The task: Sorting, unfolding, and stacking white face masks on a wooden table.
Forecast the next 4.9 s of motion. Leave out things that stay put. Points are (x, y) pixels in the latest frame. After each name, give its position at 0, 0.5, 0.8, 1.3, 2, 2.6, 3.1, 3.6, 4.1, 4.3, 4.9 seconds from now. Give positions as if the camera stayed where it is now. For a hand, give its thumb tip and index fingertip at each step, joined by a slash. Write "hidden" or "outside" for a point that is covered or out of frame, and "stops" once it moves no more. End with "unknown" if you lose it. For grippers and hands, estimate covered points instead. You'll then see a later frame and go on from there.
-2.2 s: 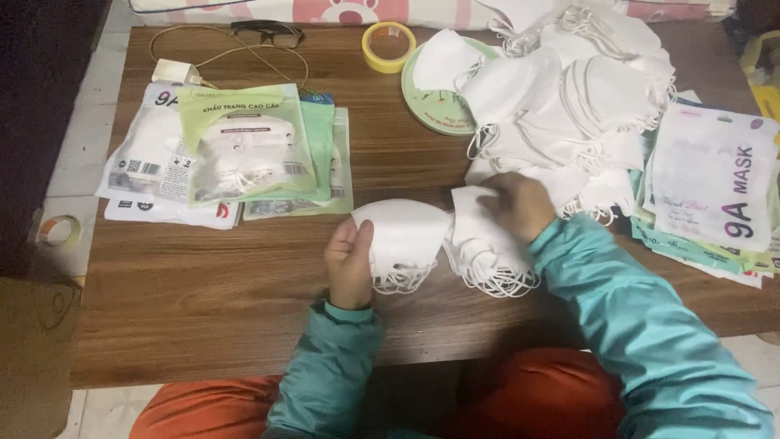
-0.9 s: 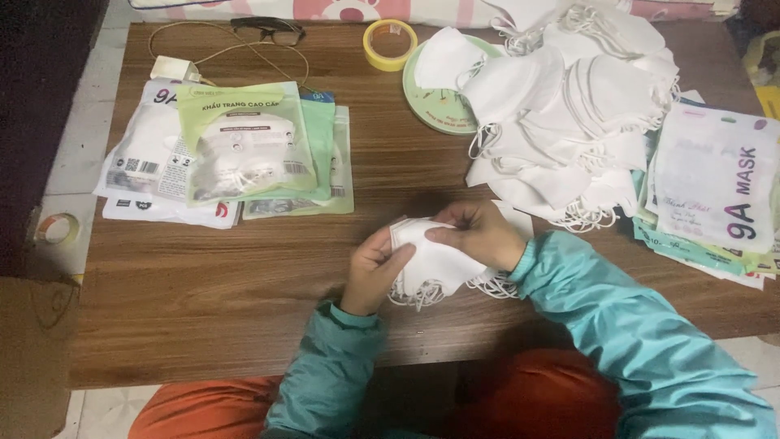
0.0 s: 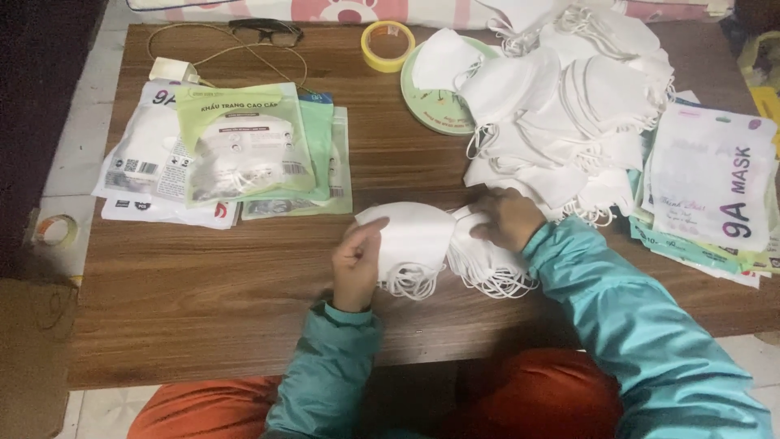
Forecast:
stack of white face masks: (407, 244) (415, 248) (410, 253) (404, 246) (402, 250) (404, 256) (411, 263) (413, 265) (414, 254) (411, 253) (405, 248)
white face mask: (486, 240) (502, 272) (441, 259) (406, 239) (403, 242) (406, 249) hidden hidden hidden hidden hidden
white face mask: hidden hidden hidden (489, 246) (487, 243) (481, 257) (435, 259) (434, 261) (415, 246) (412, 244) (406, 241)
left hand: (382, 232)/(387, 217) (405, 249)/(400, 218) (401, 242)/(405, 226) (363, 225)/(372, 222) (367, 226)/(372, 224) (383, 234)/(387, 231) (392, 238)/(399, 234) (397, 241)/(401, 236) (379, 231)/(385, 227) (377, 231)/(380, 226) (376, 229)/(378, 225)
right hand: (473, 231)/(470, 209) (484, 243)/(482, 237) (434, 238)/(439, 231) (469, 211)/(465, 196) (485, 233)/(483, 213) (478, 232)/(477, 225) (435, 237)/(438, 232) (433, 240)/(437, 234) (478, 241)/(481, 219) (483, 233)/(485, 223) (504, 225)/(498, 210)

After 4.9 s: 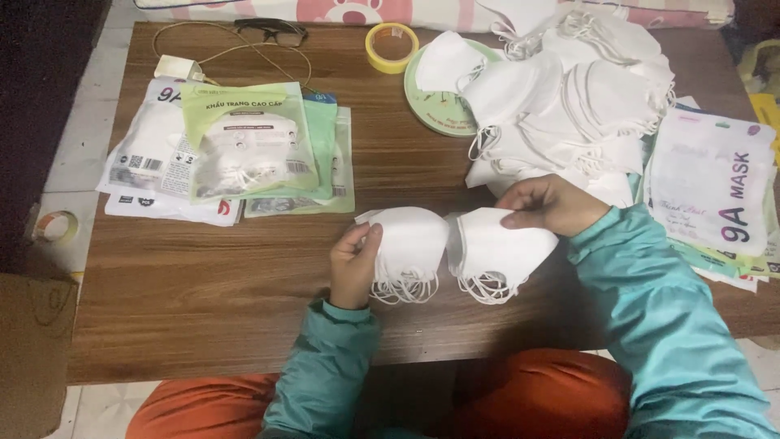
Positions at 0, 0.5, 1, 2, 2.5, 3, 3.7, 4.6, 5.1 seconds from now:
stack of white face masks: (406, 248) (412, 262) (413, 262) (407, 258) (416, 264) (384, 253) (400, 250) (413, 264) (392, 250)
white face mask: (505, 244) (439, 258) (437, 258) hidden hidden hidden hidden hidden hidden
white face mask: hidden hidden hidden (448, 242) (435, 259) (385, 244) (402, 242) hidden hidden
white face mask: hidden hidden hidden hidden hidden (480, 242) (498, 241) (436, 262) (393, 240)
left hand: (377, 228)/(380, 224) (390, 237)/(398, 234) (393, 238)/(401, 234) (383, 233)/(393, 229) (396, 241)/(400, 237) (352, 221)/(371, 216) (379, 227)/(373, 224) (396, 243)/(400, 230) (360, 227)/(362, 216)
right hand: (504, 226)/(499, 211) (440, 237)/(441, 226) (438, 236)/(441, 225) (458, 213)/(454, 205) (437, 231)/(437, 230) (475, 231)/(471, 207) (495, 222)/(491, 215) (434, 239)/(437, 234) (466, 206)/(465, 202)

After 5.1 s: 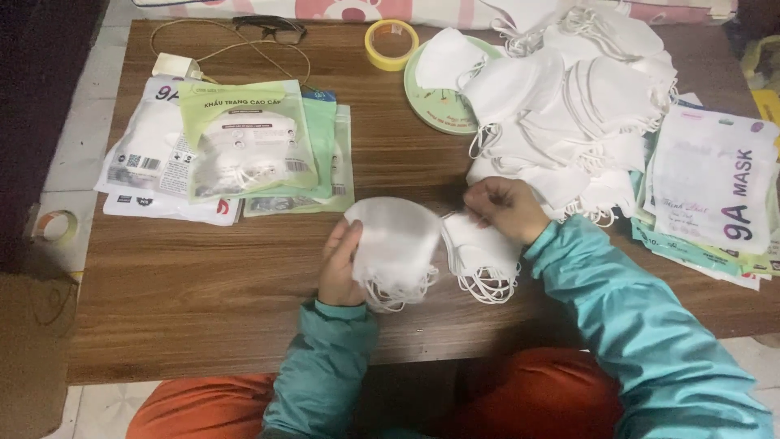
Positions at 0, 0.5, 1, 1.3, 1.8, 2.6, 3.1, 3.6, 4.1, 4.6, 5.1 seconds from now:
stack of white face masks: (392, 248) (397, 243) (400, 251) (408, 261) (414, 277) (376, 236) (379, 242) (387, 248) (402, 268) (408, 268) (392, 246)
white face mask: (394, 238) (398, 234) (401, 241) (408, 253) hidden hidden hidden hidden hidden hidden hidden
white face mask: (480, 244) (480, 244) (489, 224) (501, 267) (442, 279) (378, 225) (381, 233) (387, 239) hidden hidden hidden
white face mask: hidden hidden hidden hidden hidden (467, 242) (467, 242) (483, 232) (425, 264) (424, 265) (392, 242)
left hand: (360, 224)/(362, 214) (359, 225)/(359, 214) (371, 229)/(365, 218) (376, 242)/(374, 231) (401, 257)/(403, 245) (333, 216)/(334, 206) (335, 222)/(336, 215) (353, 237)/(352, 226) (384, 247)/(386, 235) (383, 250)/(391, 238) (368, 240)/(358, 215)
right hand: (466, 204)/(466, 199) (477, 232)/(480, 210) (500, 208)/(501, 194) (509, 233)/(511, 219) (450, 255)/(452, 248) (464, 230)/(469, 208) (466, 244)/(475, 219) (490, 231)/(488, 217) (428, 248)/(430, 247) (426, 249)/(429, 246) (455, 218)/(458, 212)

